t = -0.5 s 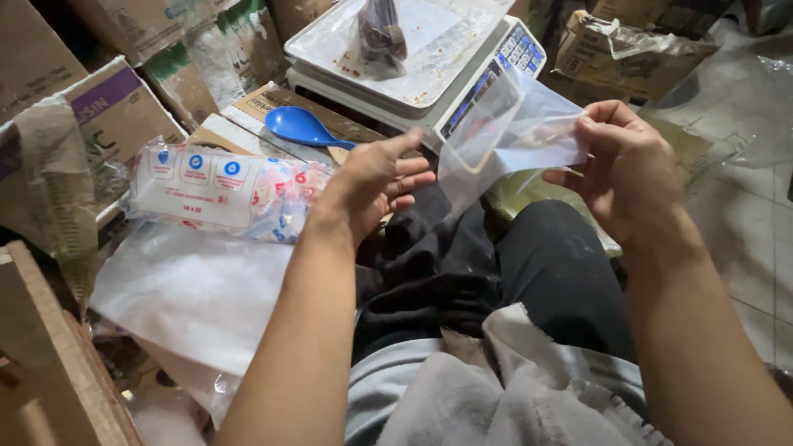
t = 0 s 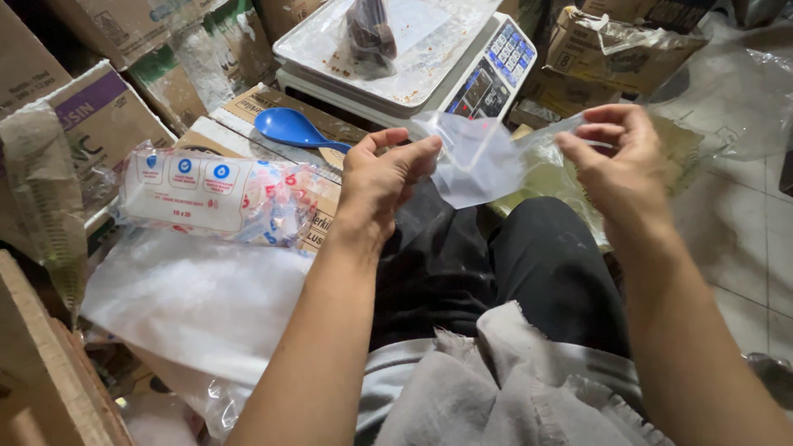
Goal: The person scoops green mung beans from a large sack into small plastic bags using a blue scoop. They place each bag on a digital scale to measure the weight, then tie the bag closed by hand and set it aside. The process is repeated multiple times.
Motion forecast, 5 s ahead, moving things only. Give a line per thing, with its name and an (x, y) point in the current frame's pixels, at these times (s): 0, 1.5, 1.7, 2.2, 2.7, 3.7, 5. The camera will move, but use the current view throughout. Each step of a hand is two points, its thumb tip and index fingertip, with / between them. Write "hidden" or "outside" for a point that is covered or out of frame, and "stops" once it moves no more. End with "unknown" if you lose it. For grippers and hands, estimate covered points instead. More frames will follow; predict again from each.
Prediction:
small clear plastic bag: (477, 157) (548, 143) (562, 127) (528, 112) (551, 123) (596, 142) (587, 131)
large white plastic sack of mung beans: (555, 183) (596, 171) (603, 177) (616, 174) (613, 175) (608, 203) (608, 203)
left hand: (433, 144)/(406, 135) (523, 146)/(530, 120) (551, 136)/(545, 120) (608, 139)/(566, 97) (576, 105)/(565, 114) (573, 129)/(554, 142) (583, 142)/(576, 118)
right hand: (559, 133)/(585, 111) (590, 184)/(597, 175) (578, 187)/(591, 180) (568, 152)/(587, 177) (572, 147)/(612, 167) (556, 195)/(562, 193) (694, 188)/(671, 174)

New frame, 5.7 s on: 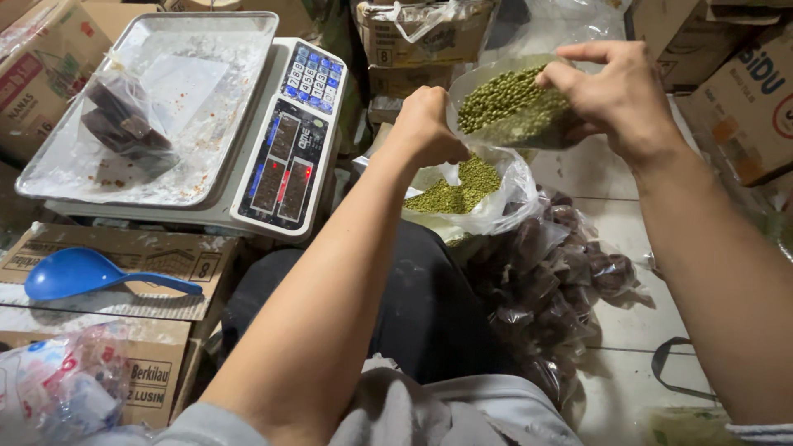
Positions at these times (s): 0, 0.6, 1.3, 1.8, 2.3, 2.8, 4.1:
small clear plastic bag: (434, 173) (429, 172) (427, 168) (426, 165) (427, 165) (427, 166) (314, 141)
translucent plastic scoop container: (514, 103) (519, 96) (518, 80) (512, 75) (509, 73) (505, 108) hidden
left hand: (463, 156)/(444, 120) (465, 145)/(448, 114) (464, 130)/(448, 108) (460, 127)/(442, 104) (459, 126)/(441, 103) (451, 136)/(431, 96) (293, 77)/(318, 66)
right hand: (549, 75)/(553, 62) (541, 72)/(560, 39) (531, 48)/(563, 7) (531, 48)/(560, 1) (520, 41)/outside (543, 77)/(542, 77) (332, 73)/(330, 47)

